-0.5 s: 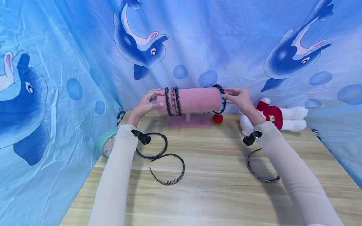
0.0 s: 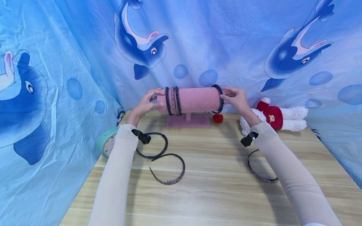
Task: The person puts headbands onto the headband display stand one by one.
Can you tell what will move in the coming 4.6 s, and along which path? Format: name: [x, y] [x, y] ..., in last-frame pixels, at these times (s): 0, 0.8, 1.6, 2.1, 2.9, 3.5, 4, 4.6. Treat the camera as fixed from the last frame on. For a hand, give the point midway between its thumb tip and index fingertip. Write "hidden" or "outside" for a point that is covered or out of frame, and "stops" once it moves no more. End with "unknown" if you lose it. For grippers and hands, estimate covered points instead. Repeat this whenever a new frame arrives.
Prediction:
black toothed headband: [219, 99] [219, 99] [216, 99] [211, 99] [204, 100] [201, 100] [200, 100] [197, 100]
right hand: [219, 92] [218, 96] [213, 96] [207, 96] [201, 96] [198, 98] [196, 96] [193, 96]

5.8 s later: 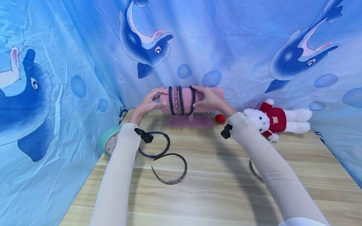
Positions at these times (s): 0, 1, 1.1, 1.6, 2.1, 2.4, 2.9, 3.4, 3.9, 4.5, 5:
toothed headband with pink rhinestones: [171, 169] [171, 169] [171, 169] [171, 169] [171, 169] [171, 169] [171, 169] [171, 169] [176, 167] [185, 166] [196, 152]
right hand: [190, 94] [186, 97] [186, 97] [185, 97] [185, 100] [184, 107] [179, 142] [182, 168] [187, 170] [196, 169] [203, 152]

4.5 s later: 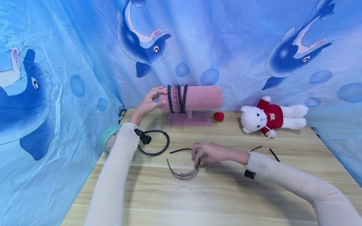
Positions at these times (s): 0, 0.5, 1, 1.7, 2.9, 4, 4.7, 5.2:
toothed headband with pink rhinestones: [184, 163] [194, 149] [209, 128] [234, 116] [228, 100] [221, 98] stops
right hand: [195, 166] [201, 149] [218, 128] [240, 113] [230, 98] [219, 93] stops

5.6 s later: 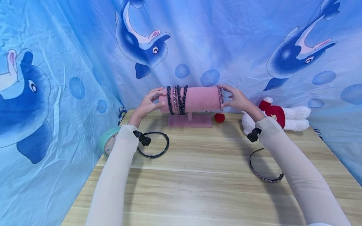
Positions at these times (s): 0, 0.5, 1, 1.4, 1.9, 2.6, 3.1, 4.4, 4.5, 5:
toothed headband with pink rhinestones: [220, 99] [219, 99] [219, 98] [218, 99] [214, 99] [204, 99] [198, 99] [189, 99] stops
right hand: [218, 95] [216, 94] [215, 96] [215, 96] [211, 96] [201, 96] [195, 96] [186, 96] stops

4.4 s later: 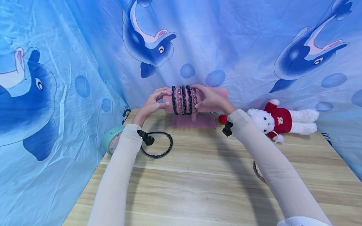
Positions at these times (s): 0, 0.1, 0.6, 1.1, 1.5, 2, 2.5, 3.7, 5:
dark headband with multicolored rhinestones: [260, 173] [260, 173] [260, 173] [260, 173] [260, 173] [260, 173] [260, 173] [278, 172] [263, 167]
right hand: [191, 96] [191, 96] [191, 96] [191, 96] [196, 102] [211, 123] [237, 150] [251, 169] [244, 151]

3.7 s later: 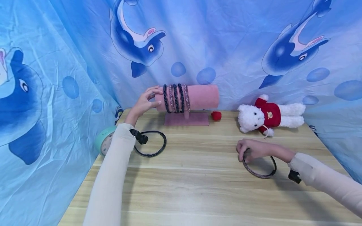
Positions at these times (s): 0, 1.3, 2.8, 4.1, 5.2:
dark headband with multicolored rhinestones: [260, 163] [244, 159] [233, 128] [226, 103] [217, 96]
right hand: [242, 163] [235, 146] [242, 118] [236, 101] [221, 95]

